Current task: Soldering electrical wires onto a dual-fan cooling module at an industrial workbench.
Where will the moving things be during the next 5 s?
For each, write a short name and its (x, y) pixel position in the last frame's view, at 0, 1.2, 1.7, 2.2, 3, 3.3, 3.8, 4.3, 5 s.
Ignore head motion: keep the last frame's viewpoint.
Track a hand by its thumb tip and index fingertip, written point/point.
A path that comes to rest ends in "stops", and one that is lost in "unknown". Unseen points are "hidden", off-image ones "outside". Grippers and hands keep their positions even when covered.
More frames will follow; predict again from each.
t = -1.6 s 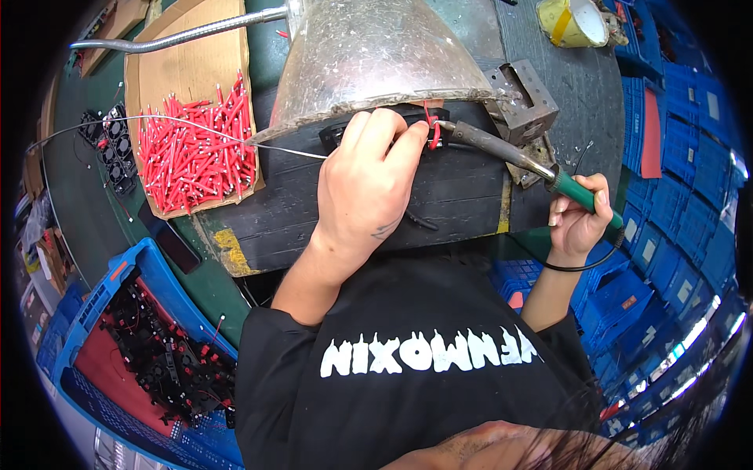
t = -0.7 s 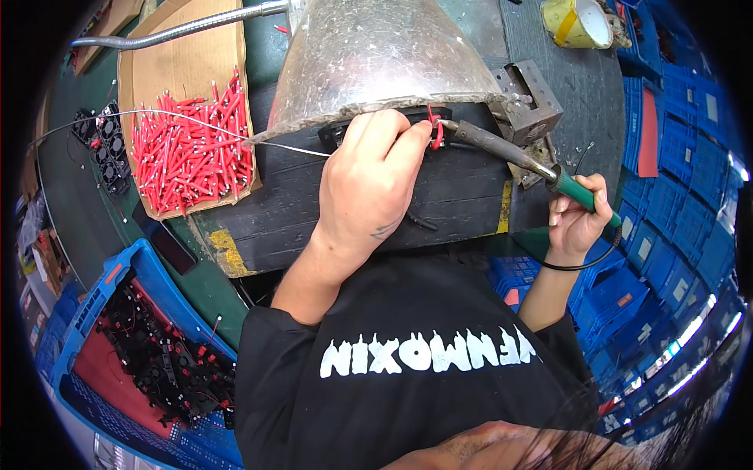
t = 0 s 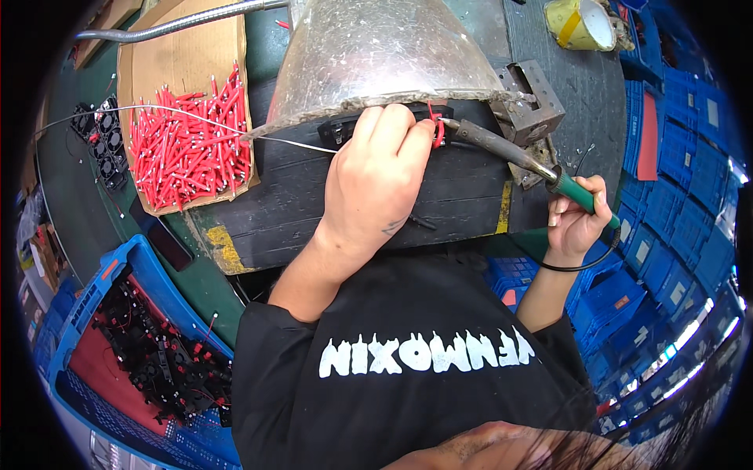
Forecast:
green-handled soldering iron: (537, 167) (536, 166) (532, 163) (552, 184) (573, 208) (572, 208) (566, 213) (552, 207) (556, 206)
black dual-fan module: (392, 127) (392, 127) (392, 127) (388, 129) (396, 180) (396, 200) (350, 171) (335, 179) hidden
silver solder wire: (220, 126) (222, 133) (204, 156) (181, 202) stops
left hand: (422, 139)/(428, 126) (424, 136)/(427, 125) (415, 142)/(419, 129) (373, 163)/(370, 125) (372, 222)/(378, 168) (366, 248)/(375, 191) (340, 219)/(330, 180) (329, 227)/(316, 191) unknown
right hand: (605, 194)/(580, 183) (603, 193)/(579, 181) (597, 190)/(576, 178) (600, 221)/(587, 208) (604, 256)/(596, 239) (603, 254)/(594, 237) (598, 257)/(586, 236) (590, 243)/(576, 225) (593, 236)/(579, 222)

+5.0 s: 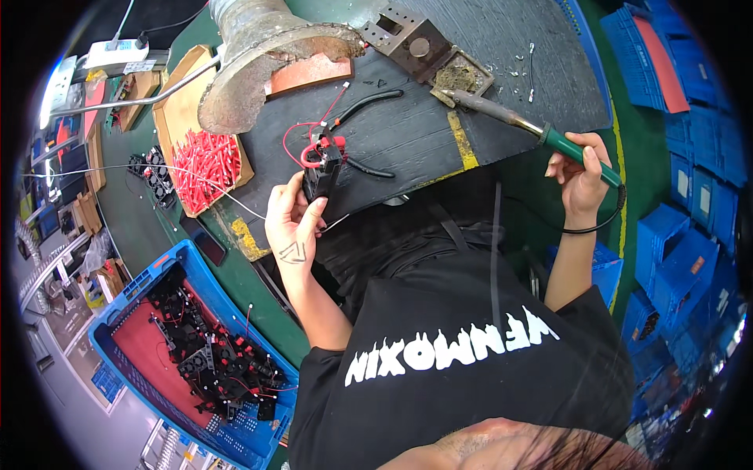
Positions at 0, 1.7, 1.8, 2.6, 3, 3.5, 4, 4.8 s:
green-handled soldering iron: (533, 128) (530, 137) (530, 136) (511, 155) (509, 160) (504, 161) (526, 119) (500, 81)
black dual-fan module: hidden (330, 161) (329, 161) (335, 156) (333, 159) (194, 227) (159, 128) (181, 99)
right hand: (591, 145)/(569, 136) (573, 189)/(568, 181) (571, 192)/(568, 186) (549, 216)/(540, 205) (539, 239)/(528, 228) (551, 247)/(547, 210) (605, 196)/(576, 152) (574, 140)/(540, 102)

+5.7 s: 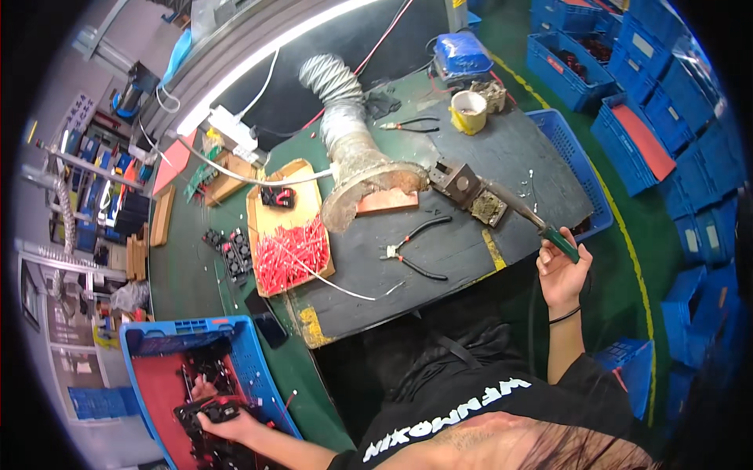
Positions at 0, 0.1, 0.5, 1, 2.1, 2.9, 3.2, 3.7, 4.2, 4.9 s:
green-handled soldering iron: (533, 219) (532, 214) (552, 208) (551, 202) (546, 178) stops
black dual-fan module: (207, 412) (242, 399) (399, 279) (406, 237) (384, 267) (385, 236) (405, 239) (398, 231) stops
left hand: (199, 411)/(194, 391) (224, 402)/(221, 385) (413, 310)/(391, 259) (412, 260)/(388, 225) (394, 291)/(367, 267) (393, 240)/(380, 207) (421, 227)/(423, 211) (413, 242)/(403, 214) (408, 241)/(409, 208) (405, 240)/(396, 211)
right hand: (582, 241)/(561, 227) (581, 237)/(560, 222) (591, 231)/(573, 215) (587, 225)/(571, 210) (583, 210)/(567, 191) stops

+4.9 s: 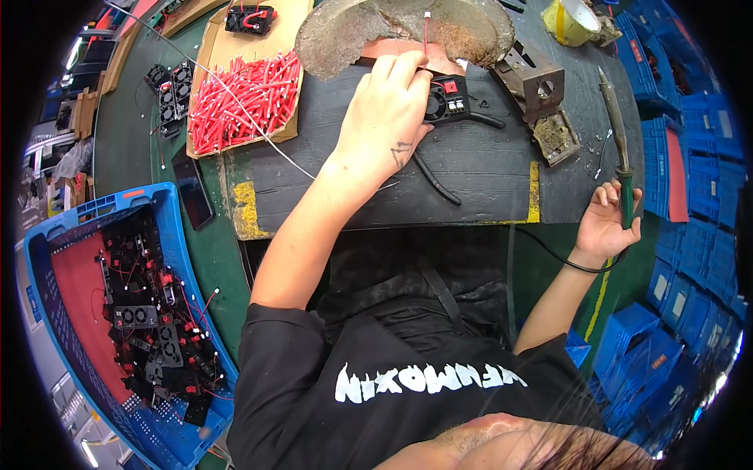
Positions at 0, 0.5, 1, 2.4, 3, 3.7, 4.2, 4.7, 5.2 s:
green-handled soldering iron: (624, 159) (623, 158) (622, 157) (553, 178) (551, 172) (557, 172) (557, 171) (558, 172) (571, 180)
black dual-fan module: (419, 101) (432, 112) (419, 100) stops
silver solder wire: (238, 102) (238, 102) (238, 102) (278, 117) (293, 127) (298, 129) (302, 131) (302, 133) (313, 130)
left hand: (424, 123)/(431, 77) (420, 136)/(463, 65) (433, 118)/(443, 64) (420, 141)/(436, 117) (411, 148)/(444, 119) unknown

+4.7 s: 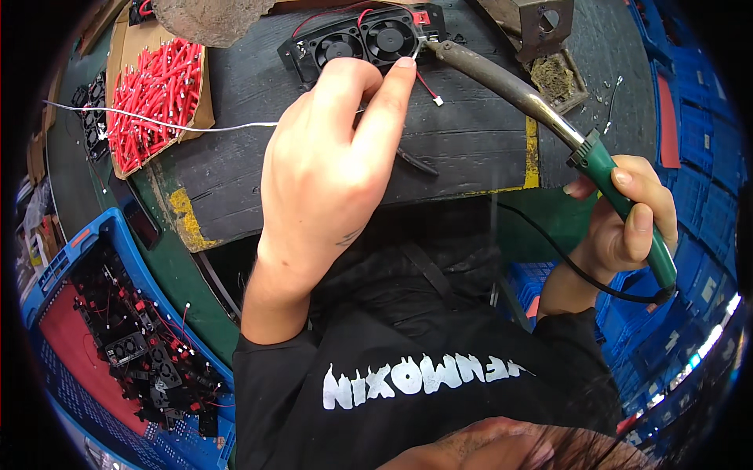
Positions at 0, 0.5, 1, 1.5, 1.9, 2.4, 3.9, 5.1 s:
green-handled soldering iron: (571, 135) (586, 145) (580, 137) (584, 141) (578, 135) (579, 130) (584, 136) (557, 142)
silver solder wire: (202, 130) (213, 124) (219, 116) (220, 118) (223, 115) (195, 155) (119, 154) (119, 154)
short red wire: hidden hidden hidden hidden hidden hidden (182, 121) (401, 36)
left hand: (365, 115)/(407, 67) (378, 109)/(413, 76) (380, 105)/(413, 70) (398, 106)/(410, 71) (400, 106)/(412, 72) (349, 146)/(366, 111) (181, 123)/(180, 119) (394, 44)/(391, 23)
right hand: (644, 217)/(619, 165) (657, 227)/(632, 177) (655, 215)/(628, 165) (657, 220)/(631, 171) (655, 212)/(625, 162) (655, 208)/(629, 162) (643, 204)/(623, 165) (631, 213)/(605, 170)

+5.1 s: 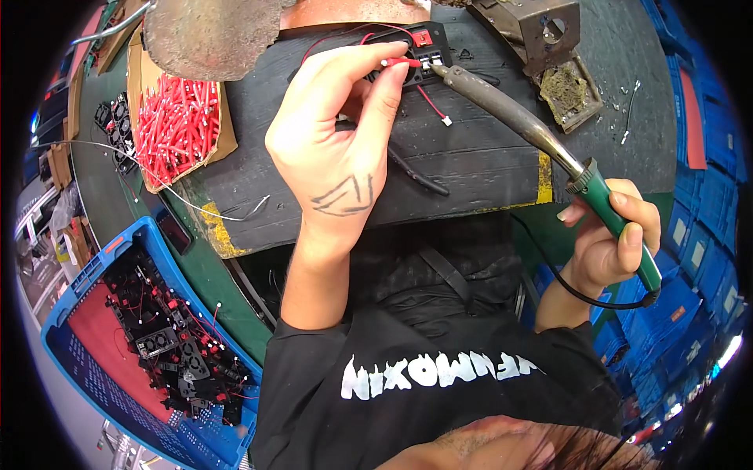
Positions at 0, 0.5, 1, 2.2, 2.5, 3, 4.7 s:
left hand: (397, 71)/(391, 51) (407, 73)/(403, 54) (409, 71)/(405, 53) (413, 67)/(401, 55) (412, 61)/(400, 51) (422, 61)/(410, 51) (422, 64)/(408, 57)
right hand: (639, 236)/(616, 190) (644, 228)/(620, 186) (646, 219)/(621, 181) (637, 225)/(612, 184) (639, 230)/(614, 188) (644, 236)/(617, 188) (644, 239)/(617, 193)

